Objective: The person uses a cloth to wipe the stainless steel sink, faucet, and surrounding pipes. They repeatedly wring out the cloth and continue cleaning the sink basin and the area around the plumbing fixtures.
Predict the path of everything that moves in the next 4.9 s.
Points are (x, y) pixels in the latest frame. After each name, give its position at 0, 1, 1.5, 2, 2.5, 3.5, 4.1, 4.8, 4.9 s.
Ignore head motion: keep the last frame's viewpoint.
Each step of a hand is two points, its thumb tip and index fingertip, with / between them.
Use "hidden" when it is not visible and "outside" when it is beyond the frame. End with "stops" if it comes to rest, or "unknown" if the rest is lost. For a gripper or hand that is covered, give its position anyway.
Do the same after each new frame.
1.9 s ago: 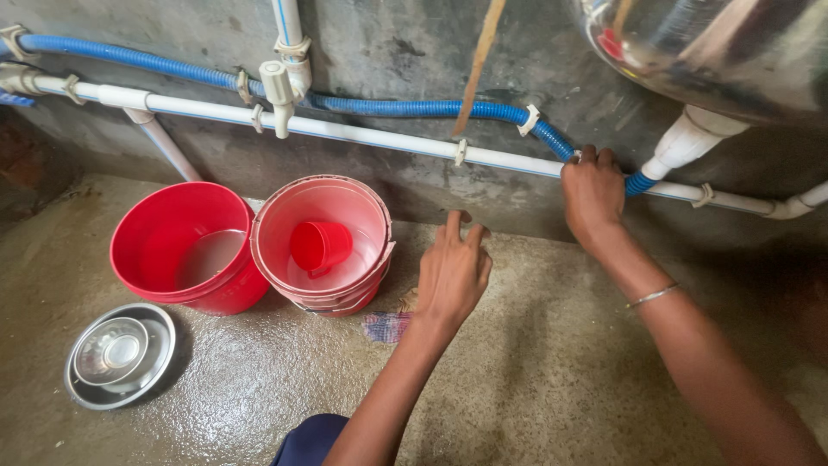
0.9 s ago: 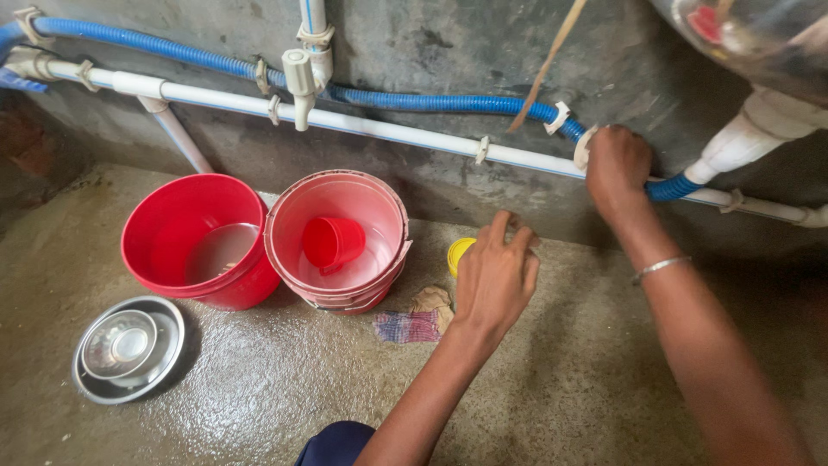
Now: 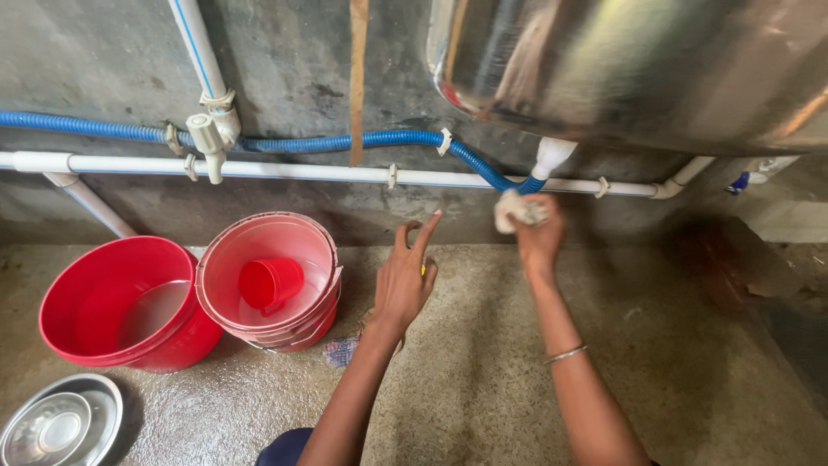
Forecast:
off-white cleaning cloth: (516, 211) (489, 308) hidden hidden hidden hidden hidden outside outside
left hand: (427, 264)/(435, 211) (297, 60)/(300, 150) unknown
right hand: (505, 212)/(521, 199) (550, 327)/(459, 302) unknown

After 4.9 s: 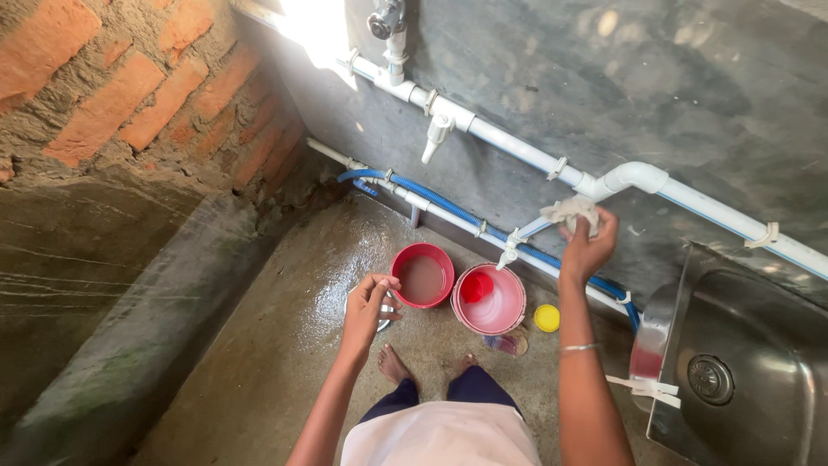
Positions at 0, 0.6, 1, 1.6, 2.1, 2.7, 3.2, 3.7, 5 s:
off-white cleaning cloth: (573, 212) (535, 161) (466, 118) (516, 149) (421, 62) outside outside outside hidden
left hand: (384, 281)/(397, 283) (374, 256)/(388, 257) (380, 227)/(394, 230) (379, 184)/(389, 188) (384, 56)/(380, 11) outside outside outside unknown
right hand: (583, 215)/(593, 208) (535, 166)/(544, 147) (470, 131)/(460, 106) (515, 162)/(515, 140) (428, 64)/(428, 31) outside outside outside unknown

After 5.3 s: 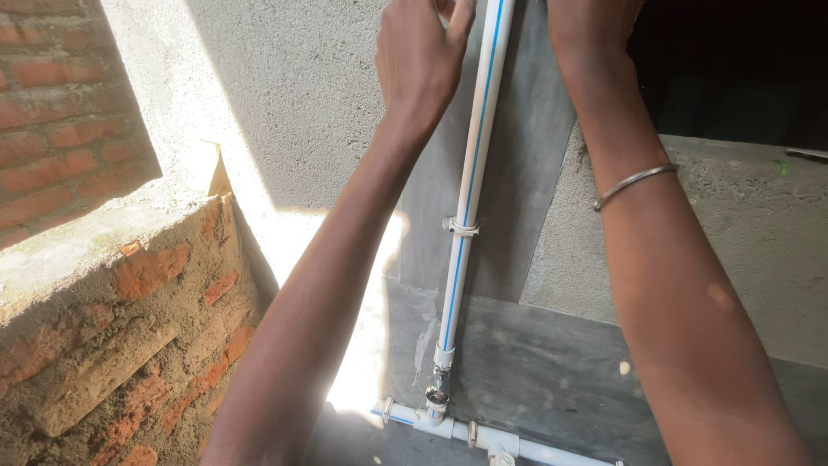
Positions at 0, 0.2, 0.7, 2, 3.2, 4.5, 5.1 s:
off-white cleaning cloth: (521, 43) (525, 14) (493, 198) outside outside outside outside
left hand: outside/(454, 18) (476, 32)/(457, 30) (430, 197)/(426, 175) outside/(416, 459) outside outside outside
right hand: outside/(567, 5) (543, 13)/(550, 17) (493, 227)/(487, 201) outside/(456, 463) outside outside outside

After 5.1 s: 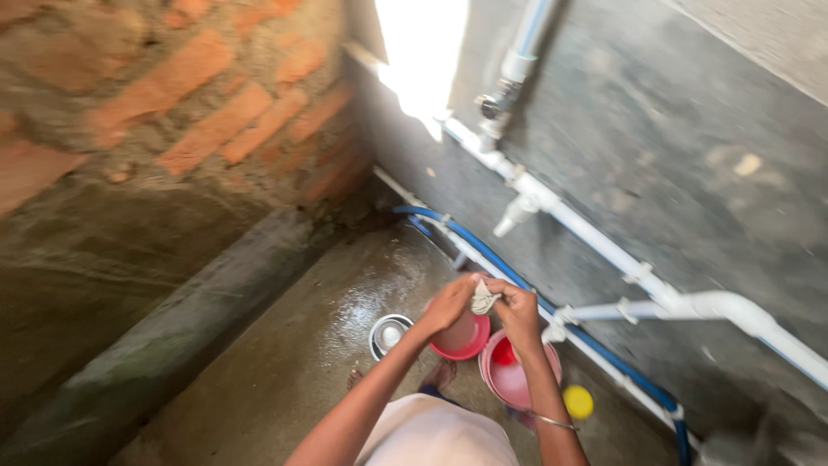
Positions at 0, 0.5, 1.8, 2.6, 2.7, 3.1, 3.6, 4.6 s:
off-white cleaning cloth: (484, 296) (383, 265) outside (731, 380) (748, 362) (801, 406) (793, 391) (813, 417)
left hand: (477, 279)/(483, 270) (383, 262)/(389, 254) outside/(603, 446) (706, 381)/(711, 360) (725, 366)/(728, 350) (774, 410)/(784, 400) (778, 409)/(786, 392) (782, 428)/(791, 411)
right hand: (490, 299)/(482, 288) (384, 280)/(382, 272) outside/(634, 465) (743, 404)/(764, 386) (754, 389)/(773, 368) (805, 435)/(825, 414) (776, 417)/(808, 397) (802, 443)/outside

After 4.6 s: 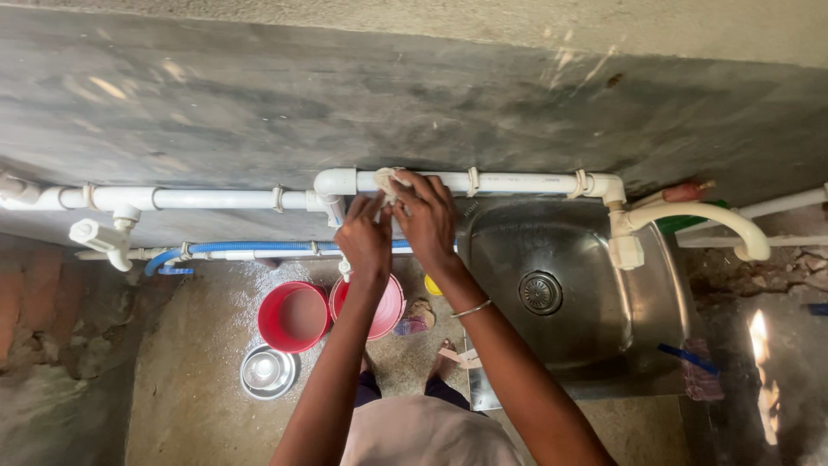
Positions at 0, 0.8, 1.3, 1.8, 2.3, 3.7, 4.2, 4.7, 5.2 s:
off-white cleaning cloth: (388, 183) (518, 170) (527, 168) (584, 170) (621, 166) (628, 231) (635, 236) (619, 227) (614, 231)
left hand: (386, 206)/(381, 190) (513, 203)/(511, 189) (522, 209)/(516, 187) (569, 210)/(572, 177) (584, 214)/(597, 176) (557, 284)/(578, 281) (551, 287)/(573, 283) (552, 291)/(574, 288) (543, 287)/(563, 284)
right hand: (398, 206)/(393, 181) (532, 197)/(532, 168) (535, 184)/(536, 167) (592, 191)/(596, 169) (601, 191)/(623, 161) (613, 224)/(612, 225) (618, 245)/(651, 228) (620, 220)/(609, 221) (624, 230)/(608, 229)

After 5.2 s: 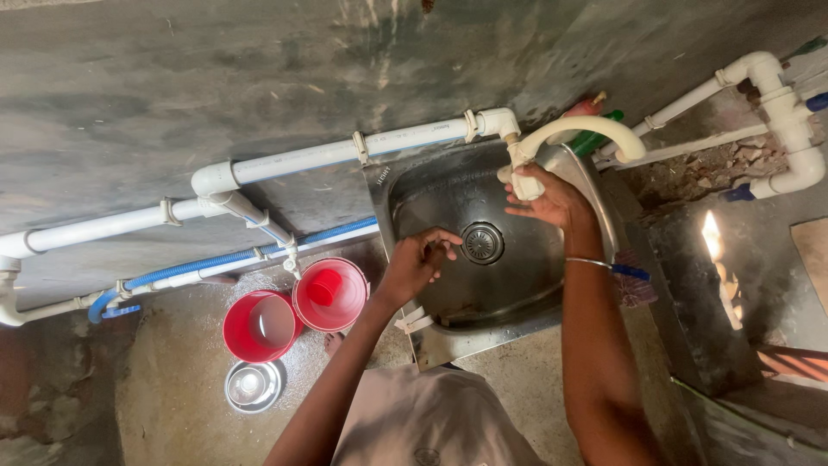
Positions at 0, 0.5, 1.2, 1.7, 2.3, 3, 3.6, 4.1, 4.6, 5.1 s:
off-white cleaning cloth: (514, 176) (532, 178) (513, 228) (515, 241) (526, 174) (520, 139) (523, 132) (603, 188) (599, 114) (531, 126)
left hand: (440, 249)/(459, 241) (439, 246)/(456, 237) (436, 248)/(453, 236) (473, 249)/(469, 225) (472, 247)/(477, 242) (458, 240)/(466, 236) (446, 254)/(456, 248) (469, 240)/(478, 233) (522, 224)/(527, 219) (510, 220)/(516, 215)
right hand: (520, 172)/(510, 175) (510, 183)/(523, 194) (496, 234)/(497, 241) (522, 240)/(516, 246) (534, 176)/(542, 151) (520, 128)/(535, 126) (525, 120)/(562, 113) (608, 185)/(617, 171) (607, 113)/(616, 95) (538, 129)/(548, 125)

